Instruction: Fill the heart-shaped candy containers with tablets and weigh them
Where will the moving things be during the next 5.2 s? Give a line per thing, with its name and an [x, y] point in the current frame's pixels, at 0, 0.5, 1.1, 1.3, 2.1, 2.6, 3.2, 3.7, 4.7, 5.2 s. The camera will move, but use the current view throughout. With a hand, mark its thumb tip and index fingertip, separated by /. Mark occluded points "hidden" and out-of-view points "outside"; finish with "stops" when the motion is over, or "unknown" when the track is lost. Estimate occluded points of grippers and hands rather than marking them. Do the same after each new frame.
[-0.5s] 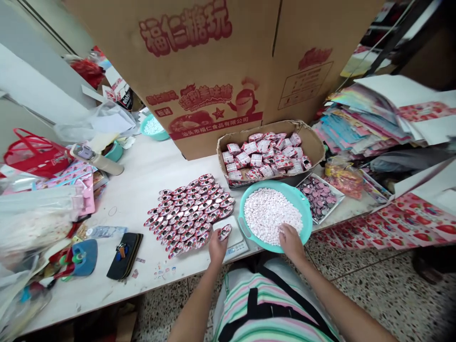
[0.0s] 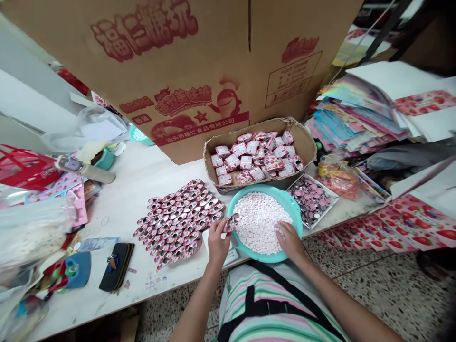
pink heart-shaped candy container: [232, 223] [240, 221] [240, 224] [245, 228] [219, 247] [214, 247] [215, 242] [215, 242] [220, 242] [176, 288]
left hand: [227, 232]/[228, 220] [235, 228]/[238, 216] [239, 231]/[237, 220] [248, 233]/[239, 224] [223, 249]/[217, 242] [216, 251]/[212, 243] [211, 260]/[203, 248] [205, 275]/[201, 266] [219, 251]/[220, 241] [174, 298]/[177, 281]
right hand: [279, 231]/[275, 225] [281, 231]/[276, 227] [281, 231]/[276, 226] [281, 231]/[276, 227] [276, 235]/[272, 229] [259, 245]/[259, 236] [261, 245]/[260, 236] [260, 245]/[261, 236] [262, 247]/[263, 242] [261, 251]/[262, 247]

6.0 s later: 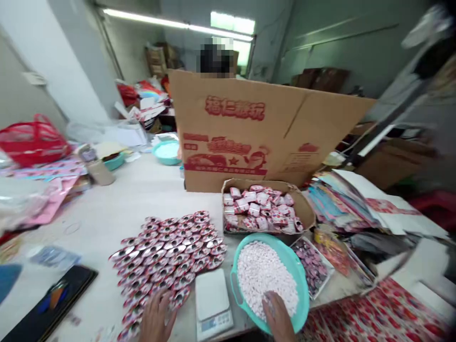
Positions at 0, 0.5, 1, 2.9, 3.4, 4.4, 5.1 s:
pink heart-shaped candy container: hidden hidden hidden [255, 283] [272, 290] [276, 281] [280, 282]
handful of white tablets: hidden hidden hidden [282, 280] [292, 274] [290, 269] [294, 270]
left hand: [172, 306]/[172, 293] [273, 216]/[271, 210] [285, 215]/[274, 209] [264, 289]/[253, 276] [273, 301]/[271, 284] [281, 293]/[275, 274] [284, 293]/[278, 273]
right hand: [264, 303]/[263, 296] [272, 283]/[269, 274] [269, 271]/[267, 259] [280, 267]/[280, 274] [292, 260]/[292, 264] [292, 254]/[289, 264] [296, 251]/[294, 268]

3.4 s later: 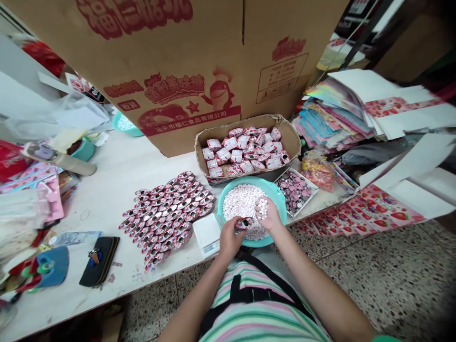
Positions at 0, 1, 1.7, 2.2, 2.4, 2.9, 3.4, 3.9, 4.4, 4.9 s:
pink heart-shaped candy container: [244, 224] [247, 217] [249, 218] [249, 219] [249, 220] [246, 215] [249, 215] [246, 213] [243, 216] [243, 218]
handful of white tablets: [261, 208] [254, 207] [256, 208] [258, 208] [267, 204] [272, 202] [266, 201] [252, 203] [246, 201] [246, 205]
left hand: [244, 231]/[243, 220] [250, 225]/[246, 212] [252, 224]/[248, 211] [254, 224]/[250, 214] [254, 225]/[248, 215] [250, 221]/[244, 210] [251, 222]/[248, 209] [247, 221]/[245, 207] [244, 223]/[240, 209] [244, 224]/[241, 211]
right hand: [262, 197]/[262, 201] [255, 194]/[253, 203] [259, 191]/[257, 206] [263, 190]/[260, 204] [272, 184]/[271, 199] [275, 188]/[276, 196] [268, 188]/[267, 193] [259, 188]/[251, 200] [255, 188]/[247, 202] [253, 189]/[247, 201]

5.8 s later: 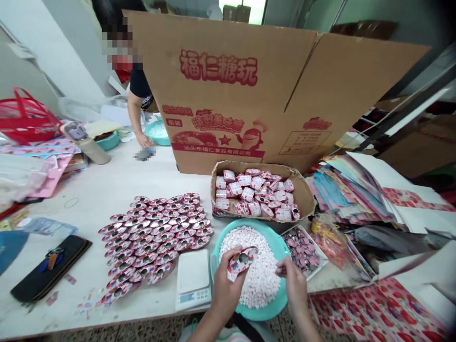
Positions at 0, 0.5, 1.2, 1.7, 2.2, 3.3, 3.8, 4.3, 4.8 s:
pink heart-shaped candy container: [242, 262] [246, 263] [233, 273] [241, 272] [256, 279] [214, 274] [195, 267] stops
handful of white tablets: hidden hidden [247, 270] [269, 262] [272, 265] [278, 279] [269, 292] stops
left hand: [244, 269]/[240, 251] [250, 270]/[243, 254] [241, 279]/[233, 265] [246, 281]/[241, 265] [259, 290]/[260, 271] [218, 279]/[211, 268] [196, 274]/[193, 264] [182, 313]/[173, 298] [182, 315]/[175, 302]
right hand: [287, 258]/[279, 267] [267, 278]/[267, 284] [248, 275]/[251, 278] [270, 251]/[270, 255] [281, 250]/[274, 260] [279, 267]/[276, 271] [267, 280]/[266, 286] stops

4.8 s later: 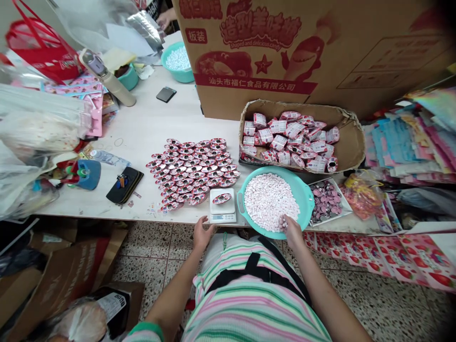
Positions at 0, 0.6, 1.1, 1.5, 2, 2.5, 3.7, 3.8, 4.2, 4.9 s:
pink heart-shaped candy container: [222, 199] [222, 199] [226, 199] [245, 194] [252, 194] [249, 192] [242, 195] [241, 195] [221, 196] [220, 200]
left hand: [213, 225]/[207, 217] [219, 209]/[212, 197] [226, 202]/[227, 191] [245, 196]/[249, 186] [248, 195]/[256, 186] [246, 194]/[254, 186] [244, 197]/[247, 186] [242, 196]/[244, 186] [228, 198]/[222, 192] [210, 220]/[201, 212]

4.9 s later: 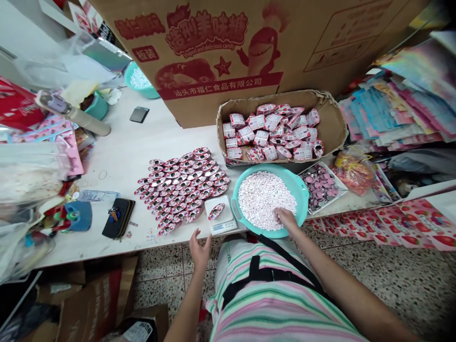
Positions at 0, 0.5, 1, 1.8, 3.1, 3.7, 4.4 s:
pink heart-shaped candy container: [216, 211] [216, 211] [216, 211] [216, 211] [177, 230] hidden hidden
left hand: [210, 236]/[199, 229] [212, 257]/[207, 252] [203, 238]/[200, 234] [212, 232]/[206, 223] [180, 238]/[182, 228] [213, 220]/[212, 214] [255, 155]/[252, 146]

